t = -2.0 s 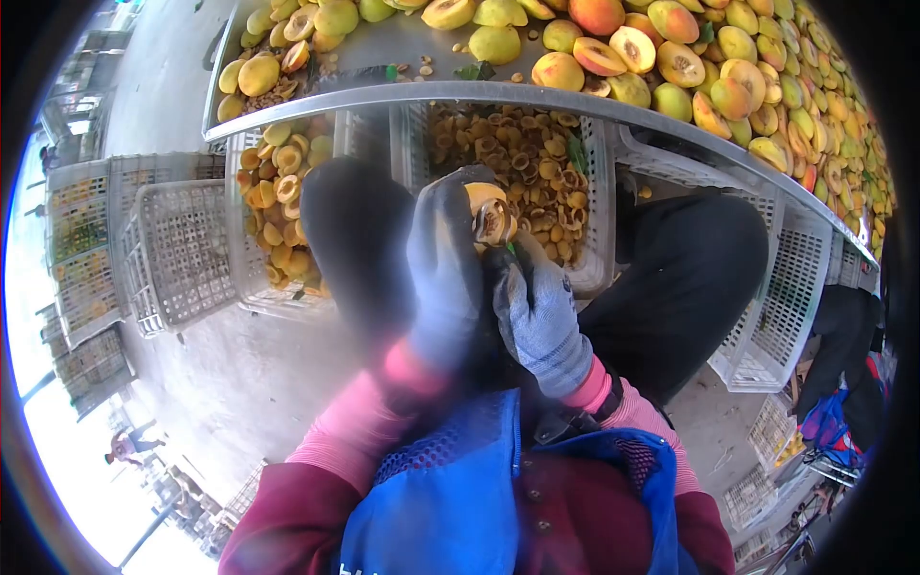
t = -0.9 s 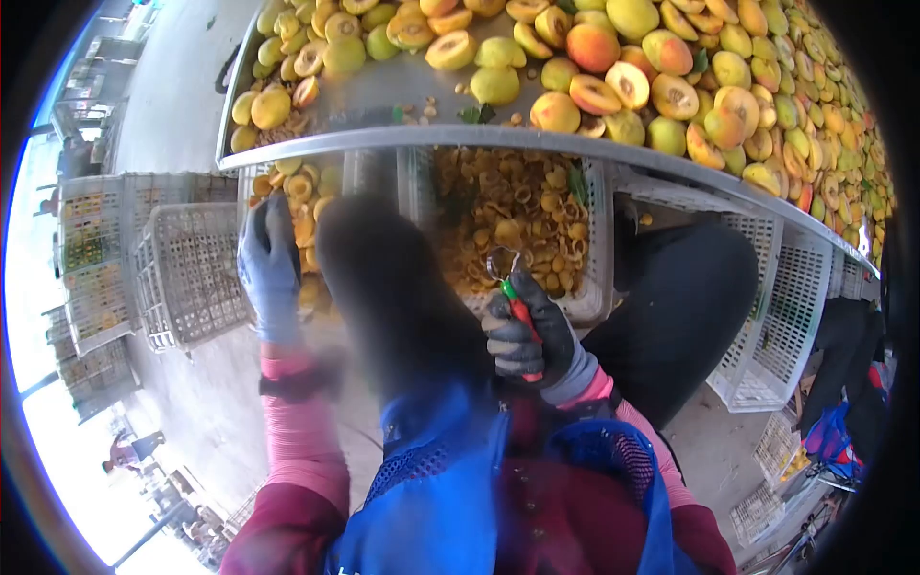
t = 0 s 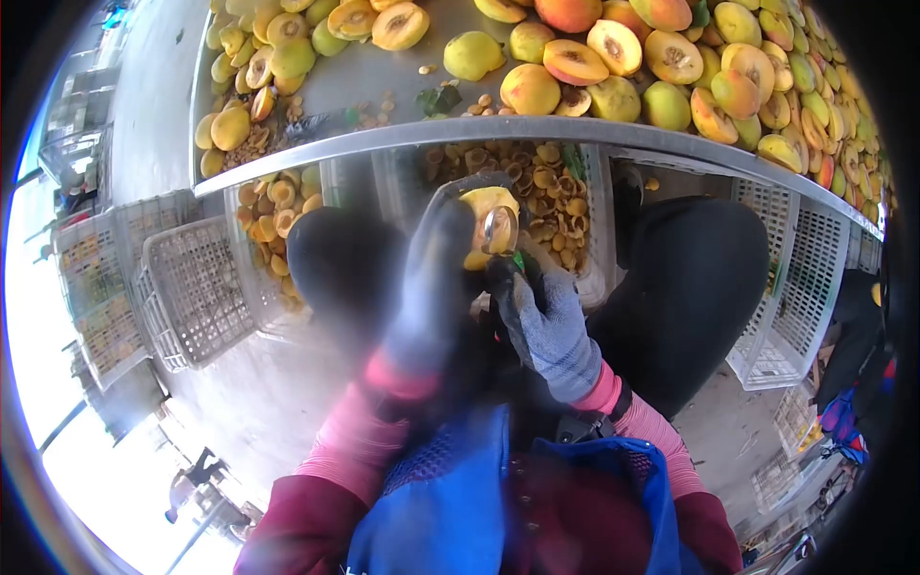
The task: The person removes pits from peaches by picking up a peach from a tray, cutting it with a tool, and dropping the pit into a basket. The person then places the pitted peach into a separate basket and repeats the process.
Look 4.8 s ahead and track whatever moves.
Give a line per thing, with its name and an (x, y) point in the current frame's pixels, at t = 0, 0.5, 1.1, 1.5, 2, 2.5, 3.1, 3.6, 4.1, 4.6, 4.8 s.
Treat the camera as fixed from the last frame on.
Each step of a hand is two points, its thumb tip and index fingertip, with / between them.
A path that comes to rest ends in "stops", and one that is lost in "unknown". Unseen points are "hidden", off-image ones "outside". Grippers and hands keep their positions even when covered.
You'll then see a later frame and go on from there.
pitting tool with red and green handle: (515, 259) (506, 300) (502, 324) (501, 319) (493, 293) (548, 256) (530, 259) (497, 307) (506, 305) (511, 346) (505, 329)
yellow-green peach half: (489, 224) (487, 266) (488, 285) (412, 269) hidden hidden hidden hidden hidden hidden hidden
orange-fleshed peach half: (400, 26) (400, 26) (400, 26) (400, 26) (400, 26) (417, 80) (477, 219) (478, 250) (490, 258) (501, 258) (501, 264)
left hand: (462, 206)/(482, 182) (464, 239)/(481, 225) (458, 256)/(499, 250) (400, 255)/(399, 226) (346, 77)/(320, 63) (433, 89)/(412, 54) (465, 246)/(461, 207) (417, 251)/(451, 223) (472, 263)/(474, 242) (487, 252)/(492, 231) (493, 257)/(498, 252)
right hand: (500, 276)/(495, 248) (492, 317)/(483, 283) (517, 295)/(517, 357) (515, 289)/(491, 341) (499, 260)/(484, 299) (539, 241)/(521, 252) (503, 260)/(497, 254) (485, 332)/(498, 287) (495, 323)/(495, 295) (512, 304)/(494, 347) (518, 296)/(506, 351)

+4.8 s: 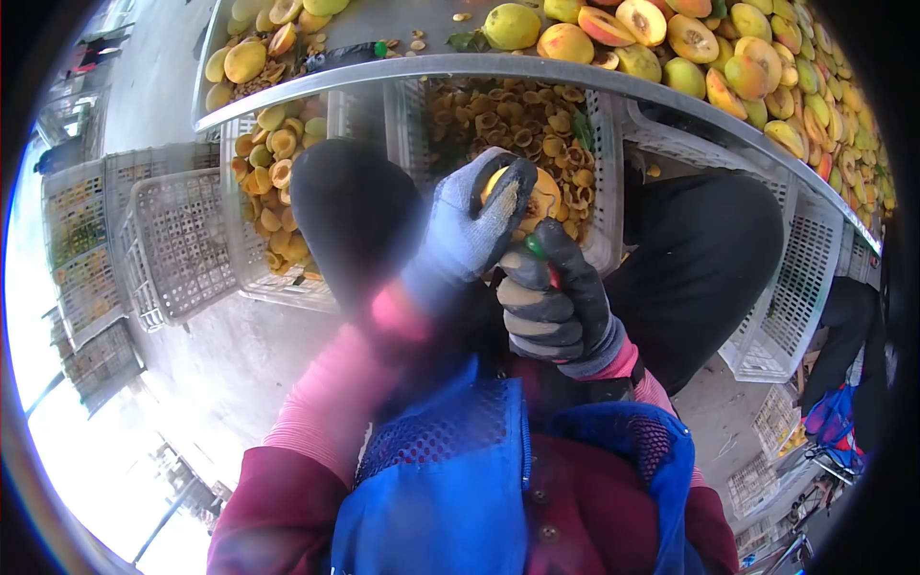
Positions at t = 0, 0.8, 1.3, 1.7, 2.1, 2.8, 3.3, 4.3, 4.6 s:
pitting tool with red and green handle: (539, 252) (553, 232) (558, 200) (548, 214) (556, 213) (523, 239) (523, 247) (543, 255) (528, 242)
orange-fleshed peach half: (526, 198) (238, 178) hidden hidden hidden hidden hidden hidden hidden
yellow peach half: hidden hidden hidden hidden (422, 40) (497, 196) (506, 209) (443, 219) hidden
left hand: (527, 178)/(530, 178) (249, 161)/(226, 155) unknown
right hand: (551, 220)/(541, 272) (563, 200)/(542, 226) (565, 161)/(544, 190) (556, 175)/(533, 206) (573, 173)/(531, 210) (521, 257)/(521, 216) (512, 273)/(519, 228) (551, 222)/(551, 272) (535, 209)/(524, 241)

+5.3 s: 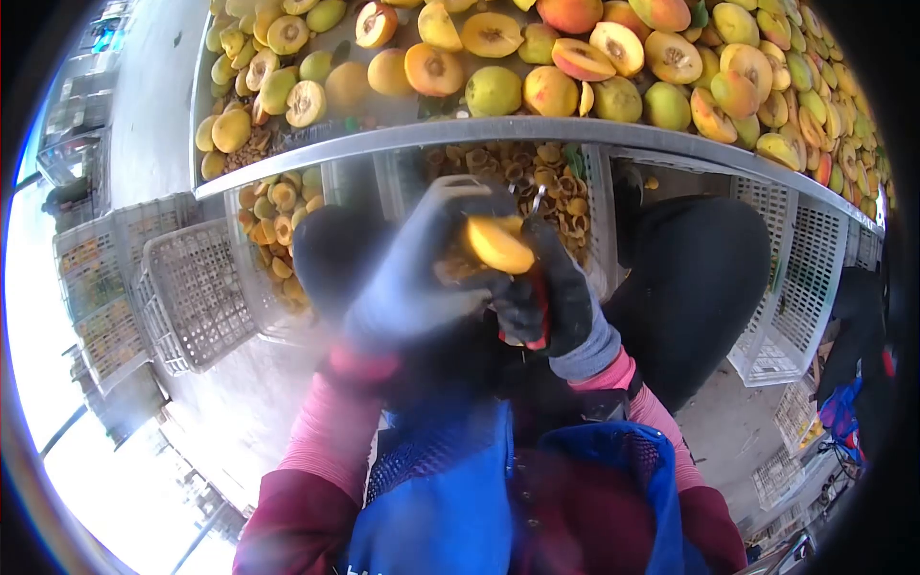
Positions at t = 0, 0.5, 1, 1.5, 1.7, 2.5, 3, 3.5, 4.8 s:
pitting tool with red and green handle: (538, 273) (505, 288) (499, 349) (541, 333) (521, 311) (547, 237) (496, 296) (503, 304) (496, 360)
red-blushed peach half: (497, 244) (467, 261) (491, 295) (445, 283) hidden hidden hidden hidden hidden
pale yellow peach half: (305, 103) (305, 103) (305, 103) (305, 103) (305, 103) (499, 230) (482, 251) (492, 262) (491, 294)
left hand: (501, 289)/(502, 195) (432, 246)/(469, 235) (471, 281)/(496, 259) (400, 265)/(400, 231) (246, 238)/(242, 225) (500, 289)/(481, 183) (439, 249)/(471, 240) (463, 261)/(482, 251) (462, 290)/(491, 275)
right hand: (539, 223)/(494, 252) (484, 312)/(491, 282) (498, 332)/(480, 359) (558, 305)/(555, 369) (525, 273)/(511, 313) (516, 245)/(511, 224) (493, 312)/(492, 291) (493, 322)/(495, 295) (513, 331)/(516, 386)

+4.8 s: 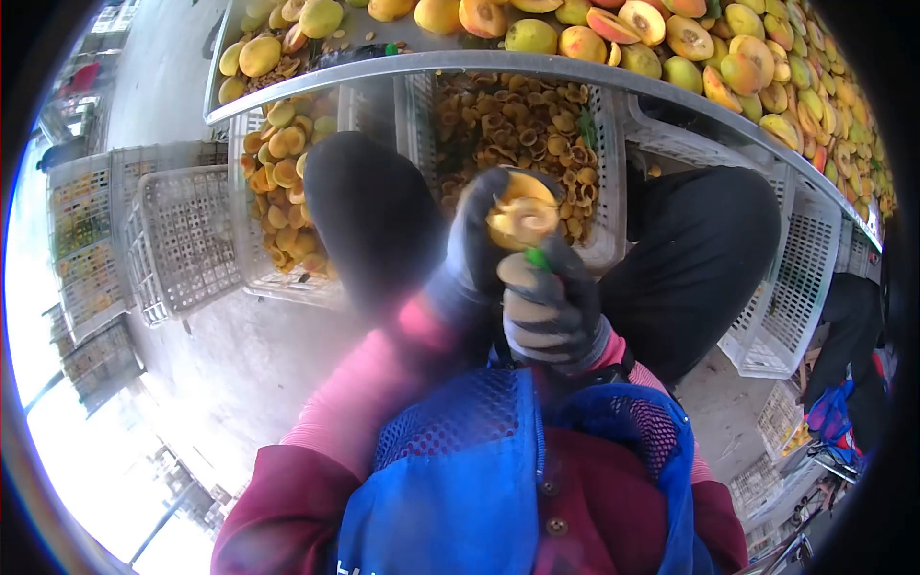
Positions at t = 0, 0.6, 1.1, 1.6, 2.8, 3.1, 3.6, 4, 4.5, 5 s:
pitting tool with red and green handle: (536, 259) (532, 230) (591, 150) (537, 189) (533, 237) (515, 194) (513, 200) (510, 206) (507, 215) (514, 220)
orange peach half: (483, 16) (483, 16) (528, 110) (520, 148) (321, 149) hidden hidden hidden hidden hidden
orange-red peach half: (390, 7) (390, 7) (390, 7) (390, 7) (390, 7) (390, 7) (405, 40) (425, 83) (463, 177) (489, 177)
left hand: (504, 184)/(527, 185) (386, 49)/(354, 31) (542, 98)/(538, 73) (494, 115)/(511, 128) (312, 135)/(310, 116) (352, 13)/(326, 5) (426, 27)/(408, 1) (468, 114)/(458, 94) (472, 182)/(457, 140) (500, 191)/(475, 146)
right hand: (554, 230)/(559, 286) (535, 198)/(526, 230) (579, 141)/(563, 147) (527, 200)/(529, 178) (538, 203)/(515, 245) (515, 184)/(497, 202) (479, 146)/(456, 150) (472, 386)/(442, 321) (489, 234)/(498, 232) (496, 237)/(498, 208)

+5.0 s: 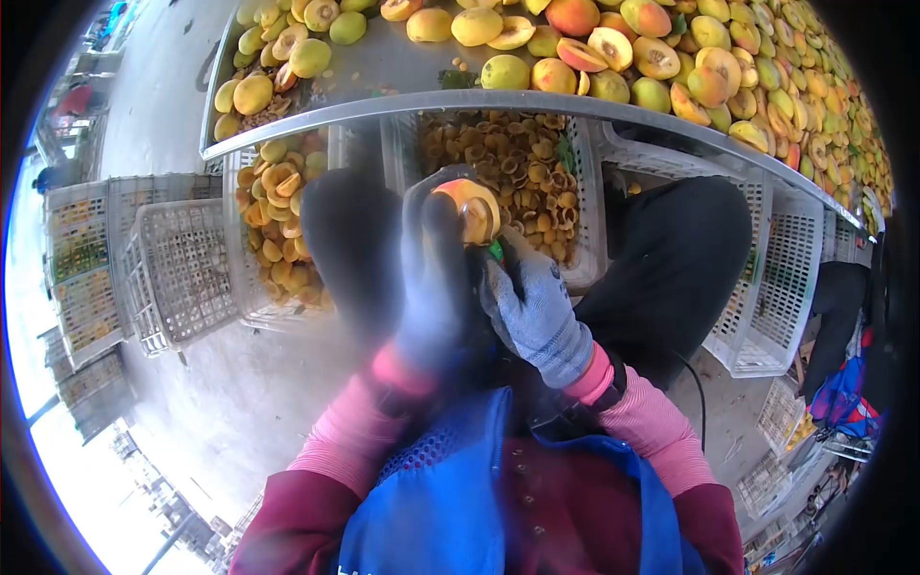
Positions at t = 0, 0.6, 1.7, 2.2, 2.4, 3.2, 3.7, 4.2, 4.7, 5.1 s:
pitting tool with red and green handle: (493, 249) (507, 248) (524, 259) (524, 246) (533, 233) (535, 218) (528, 239) (547, 256) (544, 250) (553, 236)
orange-red peach half: (469, 211) (485, 213) (366, 232) hidden hidden hidden hidden hidden hidden hidden
golden peach half: (430, 26) (430, 26) (430, 26) (430, 26) (427, 19) (512, 179) (523, 200) (534, 213) (288, 175) hidden
left hand: (479, 224)/(455, 184) (485, 233)/(466, 186) (338, 219)/(349, 194) (441, 51)/(438, 4) (434, 40)/outside (487, 163)/(505, 165) (520, 181)/(528, 184) (530, 208)/(531, 193) (298, 165)/(265, 155) (519, 78)/(478, 49)
right hand: (477, 266)/(479, 239) (495, 262)/(500, 235) (531, 230)/(527, 264) (522, 222)/(502, 235) (534, 205)/(514, 219) (527, 231)/(529, 215) (533, 249)/(515, 248) (558, 235)/(560, 280) (550, 222)/(537, 251) (560, 197)/(538, 226)

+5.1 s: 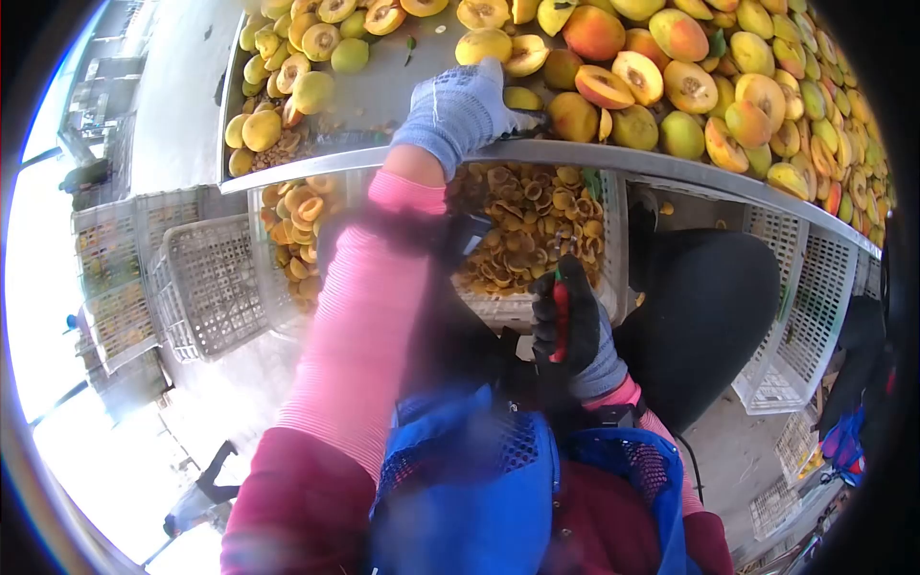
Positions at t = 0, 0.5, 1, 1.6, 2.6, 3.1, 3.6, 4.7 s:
pitting tool with red and green handle: (559, 302) (582, 254) (569, 281) (519, 312) (521, 332) (526, 351) (515, 358) (571, 286)
green peach half: (519, 103) (539, 248) (506, 267) (503, 267) (510, 281) (518, 303) (512, 303) hidden
yellow peach half: (483, 46) (483, 46) (483, 46) (483, 46) (483, 46) (483, 46) (483, 46) (487, 126)
left hand: (531, 121)/(485, 84) (537, 289)/(518, 197) (504, 275)/(515, 253) (493, 291)/(457, 243) (510, 279)/(519, 251) (507, 288)/(528, 277) (498, 289)/(504, 268) (480, 126)/(473, 99)
right hand: (571, 259)/(545, 290) (572, 263)/(546, 245) (535, 299)/(556, 282) (520, 334)/(521, 296) (532, 327)/(511, 332) (541, 327)/(529, 375) (530, 336)/(517, 382) (572, 261)/(547, 280)

